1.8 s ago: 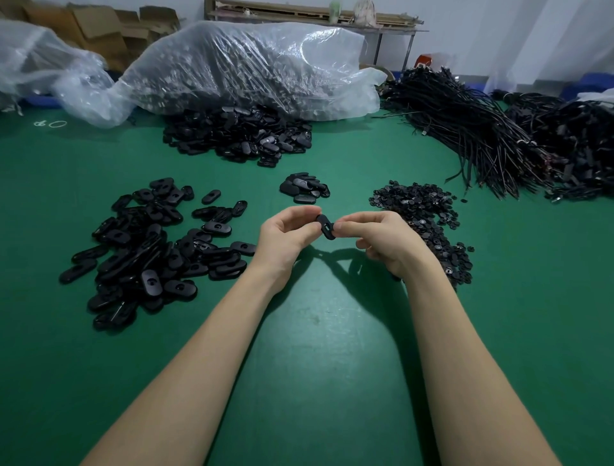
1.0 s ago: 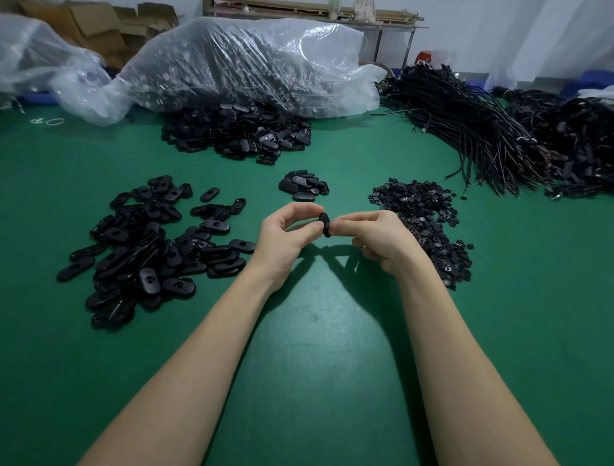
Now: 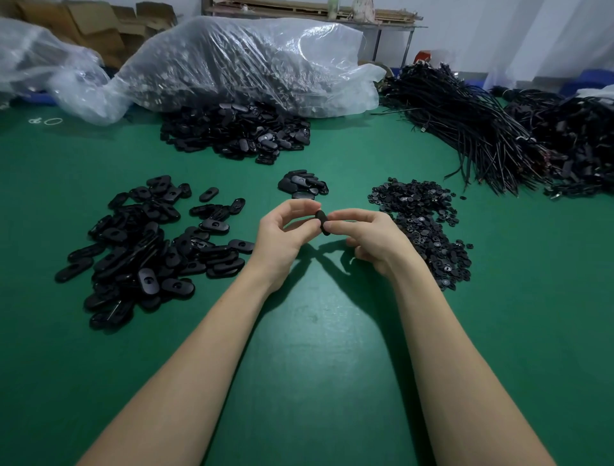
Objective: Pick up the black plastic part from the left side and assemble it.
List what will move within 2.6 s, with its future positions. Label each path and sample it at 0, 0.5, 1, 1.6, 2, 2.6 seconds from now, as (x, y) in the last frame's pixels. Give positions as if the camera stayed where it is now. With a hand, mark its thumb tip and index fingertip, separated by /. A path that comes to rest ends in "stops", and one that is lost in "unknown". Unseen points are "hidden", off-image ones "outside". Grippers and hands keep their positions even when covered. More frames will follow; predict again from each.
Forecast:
left hand: (317, 224)/(319, 209) (320, 227)/(321, 219) (322, 232)/(325, 223) (322, 233)/(326, 227) (321, 234)/(326, 229) (324, 233)/(328, 221)
right hand: (323, 226)/(327, 222) (332, 226)/(331, 220) (332, 229)/(333, 225) (332, 230)/(336, 228) (331, 233)/(336, 231) (333, 226)/(337, 222)

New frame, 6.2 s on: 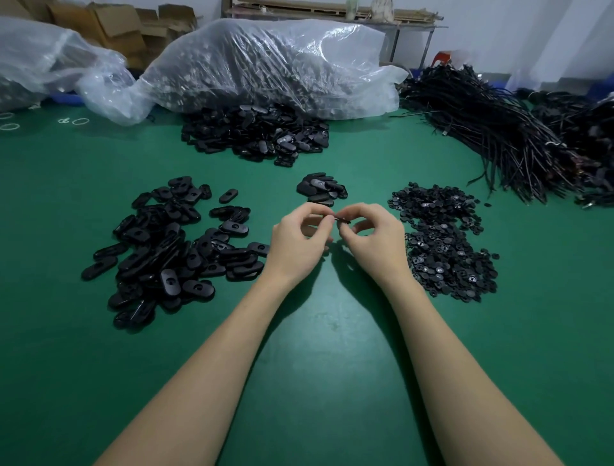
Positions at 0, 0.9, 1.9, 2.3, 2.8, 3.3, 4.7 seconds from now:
left hand: (330, 225)/(336, 222) (324, 218)/(330, 210) (326, 219)/(329, 210) (329, 218)/(329, 207) (336, 226)/(332, 201) (325, 215)/(332, 203) (324, 215)/(329, 207)
right hand: (341, 225)/(337, 217) (413, 233)/(401, 227) (398, 211)/(394, 210) (341, 218)/(343, 216) (348, 220)/(347, 218) (348, 219)/(347, 218) (337, 214)/(338, 214)

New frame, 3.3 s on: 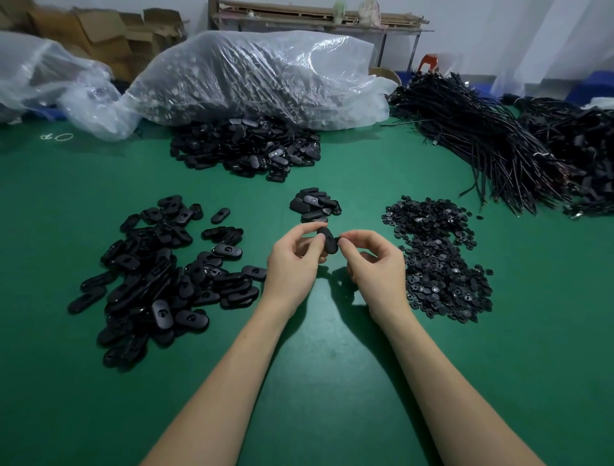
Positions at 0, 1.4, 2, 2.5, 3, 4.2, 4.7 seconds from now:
black oval plastic part: (327, 240) (325, 236) (313, 236) (314, 229) (313, 229) (317, 227) (310, 189)
left hand: (319, 236)/(326, 224) (319, 236)/(324, 228) (313, 238)/(319, 229) (313, 233)/(321, 226) (316, 232)/(322, 223) (318, 234)/(320, 221) (307, 186)/(310, 185)
right hand: (343, 240)/(342, 240) (332, 235)/(333, 236) (319, 238)/(326, 237) (321, 230)/(323, 228) (321, 230)/(324, 229) (328, 228)/(330, 224) (333, 217)/(332, 216)

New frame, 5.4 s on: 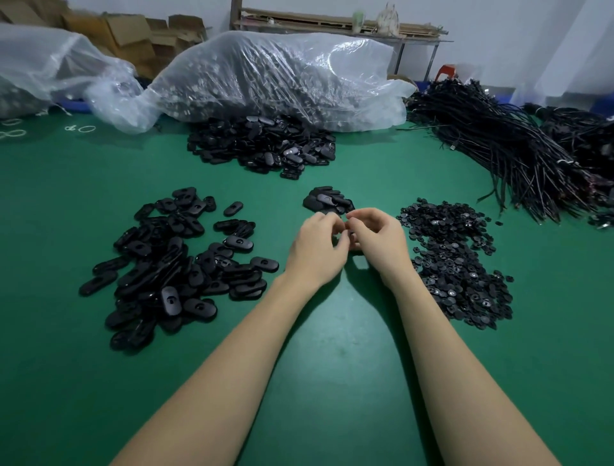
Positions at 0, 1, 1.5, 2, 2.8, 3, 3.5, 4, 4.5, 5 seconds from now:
black oval plastic part: (265, 264) (265, 246) (353, 213) (339, 216) (342, 228) (342, 227) (344, 224) stops
right hand: (353, 223)/(347, 220) (274, 248)/(275, 245) (358, 219)/(359, 219) (345, 219)/(342, 217) (405, 219)/(401, 216) (411, 220)/(405, 220) (368, 208)/(365, 208) (351, 225)/(350, 217) (354, 226)/(347, 217) (355, 222)/(353, 217)

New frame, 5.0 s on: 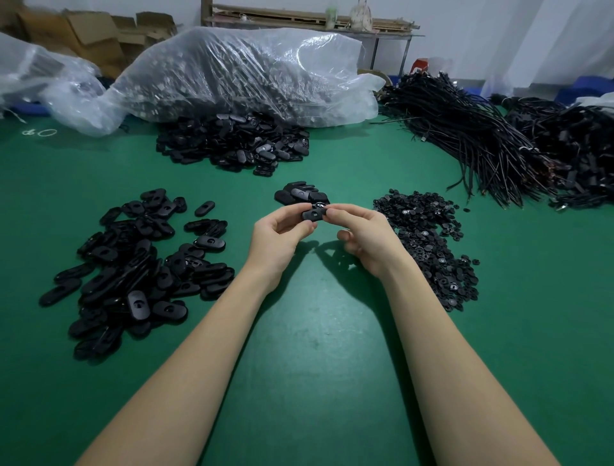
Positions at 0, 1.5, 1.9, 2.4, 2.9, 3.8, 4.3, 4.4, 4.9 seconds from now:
left hand: (313, 226)/(313, 205) (319, 225)/(317, 204) (319, 224)/(316, 204) (319, 225)/(316, 204) (318, 225)/(316, 205) (311, 227)/(312, 217) (315, 229)/(314, 222) (314, 231)/(316, 223) (313, 226)/(314, 217)
right hand: (326, 215)/(324, 211) (322, 213)/(324, 211) (322, 214)/(324, 213) (322, 212)/(324, 211) (320, 213)/(323, 213) (321, 223)/(322, 217) (324, 226)/(326, 223) (323, 230)/(327, 227) (322, 225)/(325, 221)

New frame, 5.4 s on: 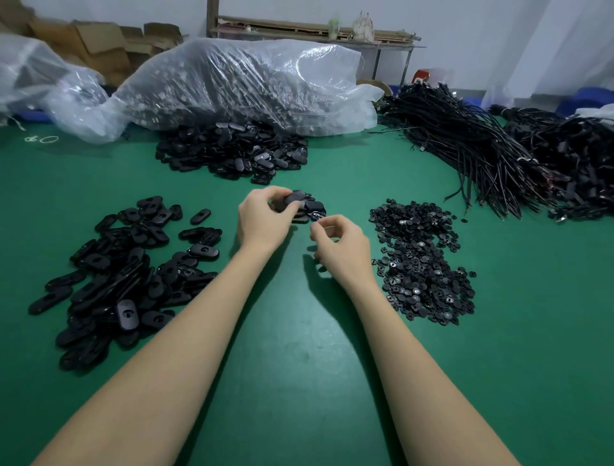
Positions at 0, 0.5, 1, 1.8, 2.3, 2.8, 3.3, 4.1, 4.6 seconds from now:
black oval plastic part: (213, 237) (213, 237) (213, 237) (222, 223) (309, 227) (309, 232) (301, 225) stops
left hand: (297, 199)/(294, 193) (296, 210)/(288, 205) (309, 249)/(307, 247) (289, 261)/(279, 243) (311, 235)/(305, 209) (302, 228)/(299, 226) (297, 231)/(290, 227) (310, 242)/(304, 212) (299, 225)/(298, 215)
right hand: (314, 222)/(314, 228) (313, 227)/(310, 232) (309, 225)/(304, 227) (232, 224)/(226, 223) (315, 233)/(313, 235) (356, 220)/(351, 219) (385, 240)/(377, 237) (317, 230)/(312, 220) (318, 227)/(316, 223)

